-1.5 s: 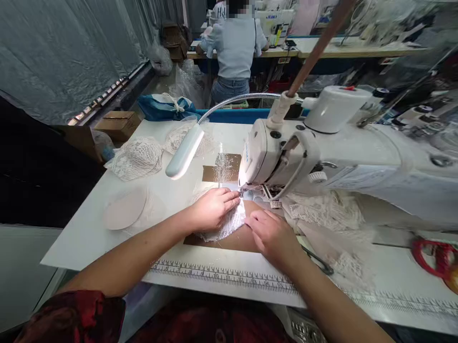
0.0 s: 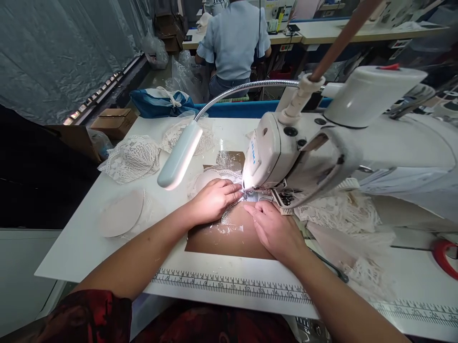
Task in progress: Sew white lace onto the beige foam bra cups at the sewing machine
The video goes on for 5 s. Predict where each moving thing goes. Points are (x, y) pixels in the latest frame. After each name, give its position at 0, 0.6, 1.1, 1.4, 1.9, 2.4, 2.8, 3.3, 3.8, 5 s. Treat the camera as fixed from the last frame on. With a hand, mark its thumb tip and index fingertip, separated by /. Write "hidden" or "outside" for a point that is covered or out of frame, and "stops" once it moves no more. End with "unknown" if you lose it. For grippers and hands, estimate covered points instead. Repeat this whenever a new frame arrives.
beige foam bra cup with white lace: (218, 188) (225, 219) (225, 219) (225, 215) (226, 214) (225, 208) (226, 197) (222, 190) (219, 187) (225, 190)
left hand: (233, 201)/(243, 194) (236, 210)/(237, 207) (239, 213)/(243, 206) (238, 211)/(242, 203) (238, 218)/(244, 209) (237, 214)/(245, 203) (236, 212)/(246, 203) (236, 208)/(243, 198) (235, 217)/(243, 208) (237, 216)/(238, 212)
right hand: (259, 218)/(245, 207) (262, 216)/(248, 207) (259, 217)/(245, 209) (254, 223)/(243, 216) (255, 224)/(244, 218) (257, 218)/(245, 206) (256, 216)/(245, 208) (254, 213)/(245, 202) (255, 214)/(244, 204) (260, 216)/(247, 209)

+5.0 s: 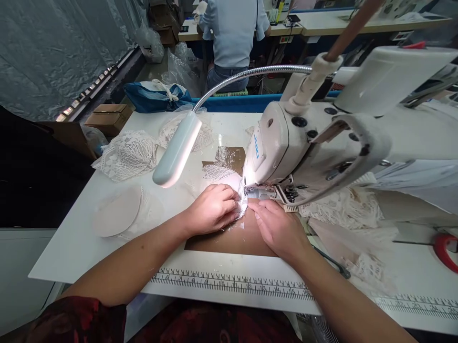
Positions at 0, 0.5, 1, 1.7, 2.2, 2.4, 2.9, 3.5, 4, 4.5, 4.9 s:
beige foam bra cup with white lace: (225, 187) (225, 187) (225, 186) (223, 187) (221, 179) (220, 177) (214, 175) (202, 170) stops
beige foam bra cup with white lace: (118, 212) (118, 212) (118, 212) (118, 212) (118, 212) (118, 212) (118, 212) (118, 212) (163, 273) (230, 224) (237, 237)
left hand: (238, 213)/(238, 209) (238, 208)/(234, 210) (242, 213)/(239, 215) (244, 216)/(245, 207) (243, 205)/(244, 194) (242, 201)/(242, 190) (230, 187)/(233, 175) (184, 188)/(172, 168) (161, 249)/(160, 246) (228, 198)/(235, 191) (242, 225)/(243, 218)
right hand: (261, 213)/(248, 206) (258, 216)/(246, 207) (258, 214)/(247, 208) (258, 219)/(244, 211) (259, 212)/(246, 199) (259, 212)/(245, 200) (256, 212)/(245, 204) (255, 215)/(247, 206) (257, 215)/(245, 207) (251, 230)/(248, 237) (253, 223)/(249, 224)

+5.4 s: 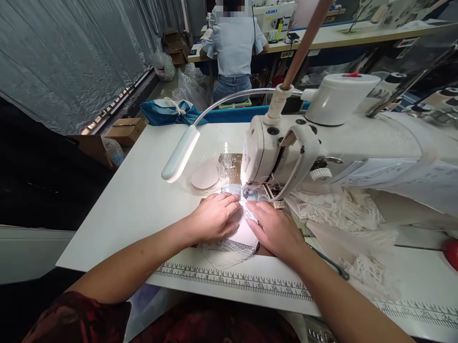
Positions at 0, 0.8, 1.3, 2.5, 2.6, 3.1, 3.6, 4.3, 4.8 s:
beige foam bra cup with white lace: (233, 232) (226, 223) (224, 218) (225, 213) (225, 212) (226, 206) (226, 195) (224, 188) (224, 188)
left hand: (237, 223)/(242, 205) (226, 215)/(241, 198) (238, 227)/(243, 210) (236, 216)/(246, 206) (237, 215)/(245, 205) (234, 209)/(245, 201) (236, 204)/(242, 194) (234, 206)/(229, 209) (234, 213)/(239, 207)

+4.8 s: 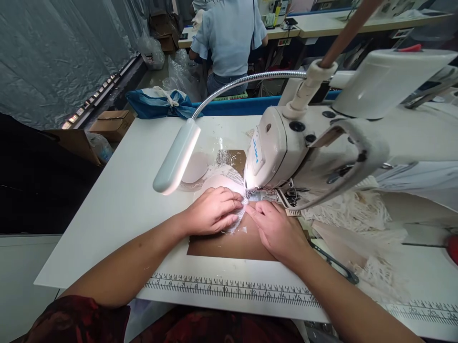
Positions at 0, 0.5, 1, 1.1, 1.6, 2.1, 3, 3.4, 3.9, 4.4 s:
beige foam bra cup with white lace: (224, 189) (224, 189) (223, 188) (222, 189) (223, 189) (223, 189) (222, 189) (220, 185) (218, 183) (217, 202)
left hand: (237, 217)/(242, 209) (237, 219)/(246, 205) (233, 219)/(243, 210) (232, 220)/(243, 213) (234, 223)/(242, 219) (235, 223)/(243, 221) (236, 216)/(247, 204) (235, 212)/(247, 201) (233, 203)/(243, 195) (235, 220)/(235, 209)
right hand: (262, 218)/(244, 205) (262, 217)/(247, 204) (264, 224)/(245, 216) (262, 226)/(244, 221) (262, 229)/(246, 227) (263, 229)/(245, 223) (261, 226)/(246, 223) (265, 219)/(248, 207) (265, 216)/(248, 204) (265, 217)/(254, 208)

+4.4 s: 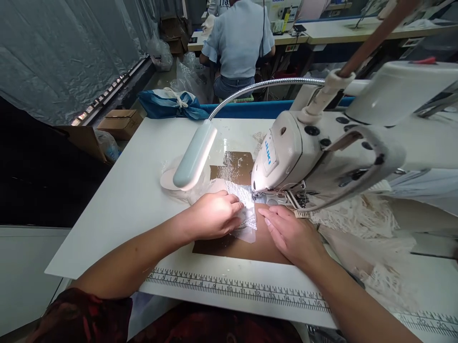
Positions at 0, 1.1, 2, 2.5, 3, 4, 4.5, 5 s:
beige foam bra cup with white lace: (224, 202) (223, 199) (225, 197) (225, 190) (224, 185) (211, 186) (237, 242) (226, 241)
dark thread snips: (345, 270) (345, 270) (345, 270) (345, 270) (345, 270) (327, 256) (320, 251) (334, 261)
left hand: (242, 220)/(242, 210) (249, 223)/(248, 220) (247, 219)/(253, 211) (239, 211)/(249, 201) (236, 204)/(246, 199) (225, 197)/(229, 198) (237, 240)/(245, 223) (234, 220)/(232, 215)
right hand: (271, 220)/(260, 210) (258, 230)/(254, 231) (263, 224)/(256, 226) (269, 222)/(255, 215) (269, 221)/(253, 212) (303, 246)/(288, 229) (329, 256)/(313, 243) (331, 266)/(316, 250)

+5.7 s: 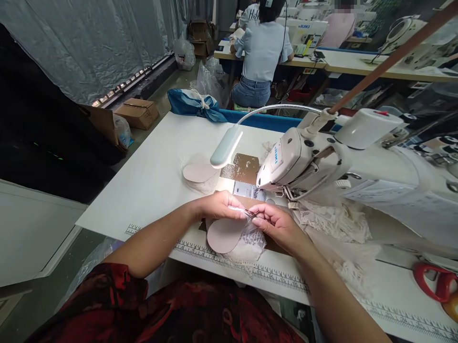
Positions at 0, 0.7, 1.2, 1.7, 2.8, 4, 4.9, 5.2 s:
beige foam bra cup with white lace: (200, 173) (200, 173) (200, 173) (200, 173) (212, 190) (215, 230) (219, 232) (219, 232)
beige foam bra cup with white lace: (228, 234) (231, 238) (243, 239) (240, 244) (237, 244) (257, 248) stops
dark thread snips: (254, 216) (256, 218) (262, 220) (262, 221) (239, 244) (248, 206) (241, 213) (241, 213)
left hand: (249, 218)/(244, 222) (244, 220)/(248, 218) (239, 211)/(245, 198) (246, 219)/(240, 224) (222, 187)/(227, 169) (236, 216)/(235, 216) (240, 218)/(229, 222) (241, 218)/(230, 222)
right hand: (253, 219)/(248, 214) (248, 218)/(244, 213) (249, 219)/(250, 223) (256, 220)/(250, 213) (248, 244)/(233, 242) (240, 210)/(237, 206) (243, 214)/(238, 216) (242, 214)/(239, 219)

